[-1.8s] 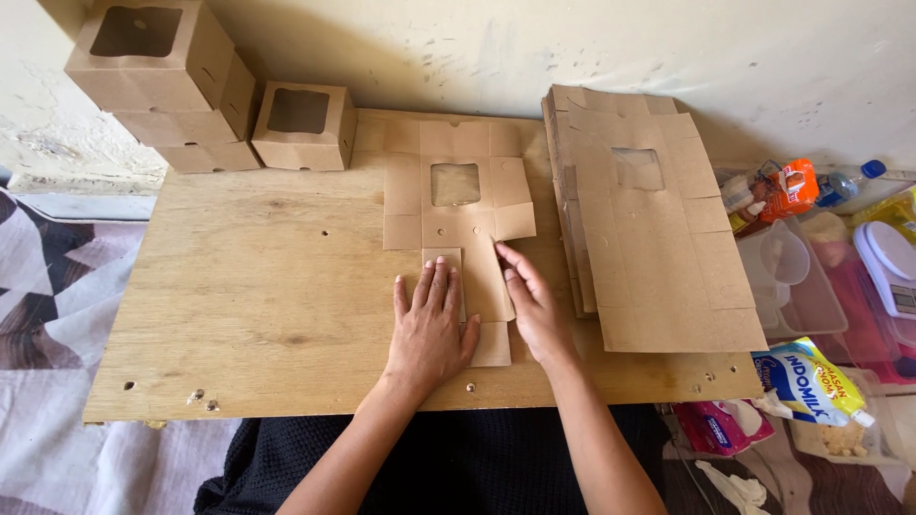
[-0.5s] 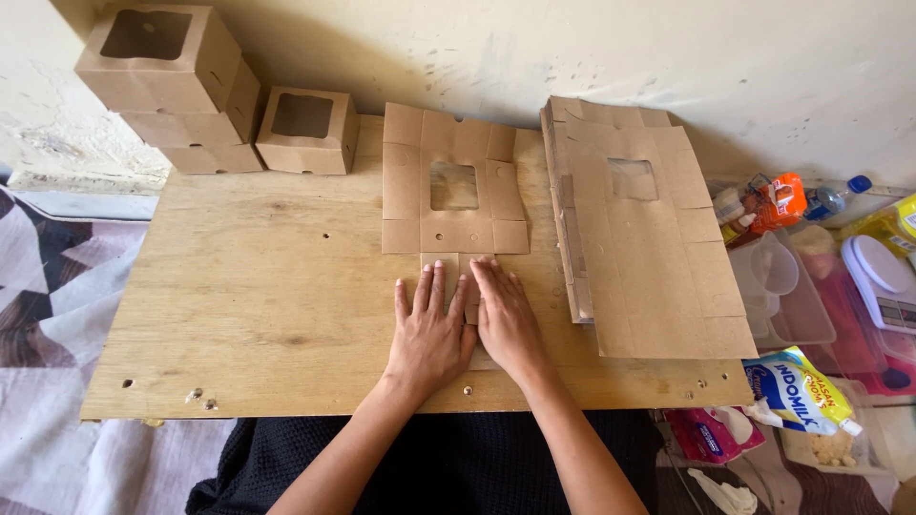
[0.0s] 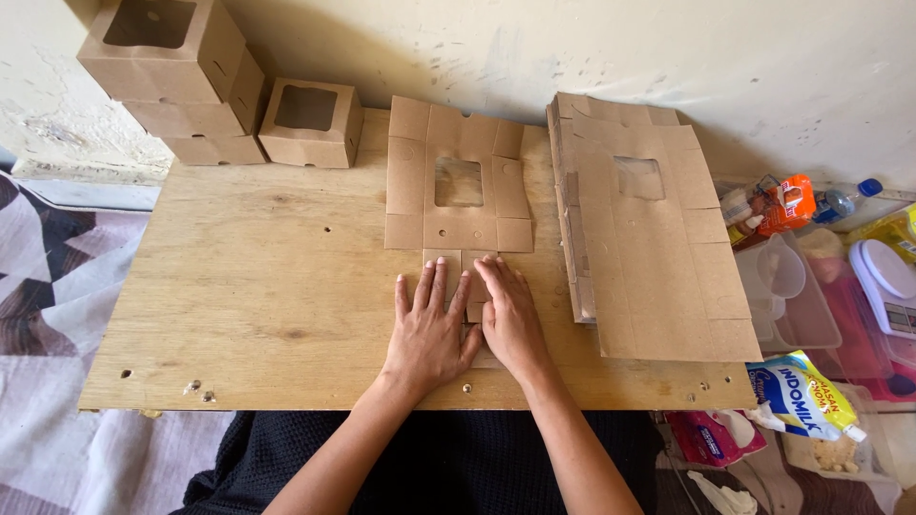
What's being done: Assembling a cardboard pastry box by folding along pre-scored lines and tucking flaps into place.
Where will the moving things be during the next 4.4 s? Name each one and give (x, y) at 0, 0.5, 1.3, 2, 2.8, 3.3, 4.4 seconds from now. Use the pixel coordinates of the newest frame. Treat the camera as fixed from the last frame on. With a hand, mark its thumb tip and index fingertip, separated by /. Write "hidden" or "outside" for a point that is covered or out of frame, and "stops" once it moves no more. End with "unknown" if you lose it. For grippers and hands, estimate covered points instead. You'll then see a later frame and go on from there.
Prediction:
left hand: (474, 334)/(467, 276) (468, 326)/(465, 275) (472, 322)/(469, 278) (471, 323)/(469, 281) (468, 319)/(475, 291) (455, 315)/(468, 307) (394, 209)/(393, 216)
right hand: (496, 303)/(475, 261) (498, 302)/(484, 263) (493, 305)/(482, 263) (491, 294)/(479, 260) (469, 263)/(460, 235) (452, 260)/(447, 238) (439, 275)/(451, 241)

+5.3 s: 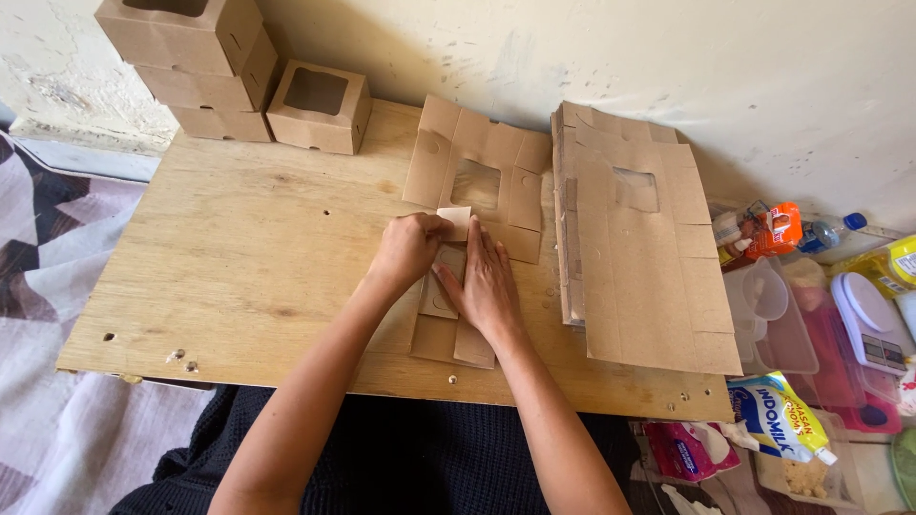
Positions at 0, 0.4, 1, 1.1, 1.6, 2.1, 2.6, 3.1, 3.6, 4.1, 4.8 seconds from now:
left hand: (433, 239)/(445, 232) (443, 239)/(443, 237) (446, 224)/(445, 225) (446, 223)/(447, 226) (443, 233)/(445, 234) (449, 240)/(456, 237) (476, 255)/(474, 231) (480, 269)/(474, 251) stops
right hand: (437, 263)/(472, 221) (441, 270)/(460, 234) (440, 269)/(461, 235) (441, 269)/(461, 234) (440, 268)/(462, 235) (462, 262)/(465, 228) (498, 256)/(495, 242) (545, 281)/(550, 262) (528, 256)/(527, 245) (496, 275)/(483, 257) (506, 268)/(492, 256)

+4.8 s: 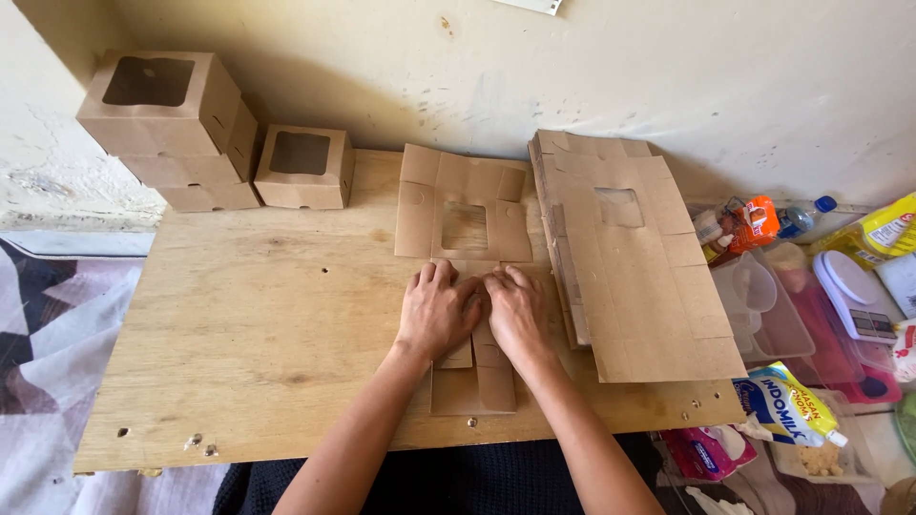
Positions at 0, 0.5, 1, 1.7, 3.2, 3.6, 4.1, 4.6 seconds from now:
flat brown cardboard box blank with window: (467, 282) (466, 287) (463, 287) (460, 289) (449, 298) stops
left hand: (476, 303)/(472, 285) (476, 298)/(473, 286) (452, 276)/(455, 250) (402, 244)/(384, 211) (431, 255)/(421, 232) (416, 263)/(435, 248) (416, 263)/(420, 245) (416, 237)/(421, 234)
right hand: (502, 295)/(486, 284) (489, 295)/(480, 278) (467, 281)/(472, 268) (443, 298)/(463, 276) (432, 312)/(443, 284) stops

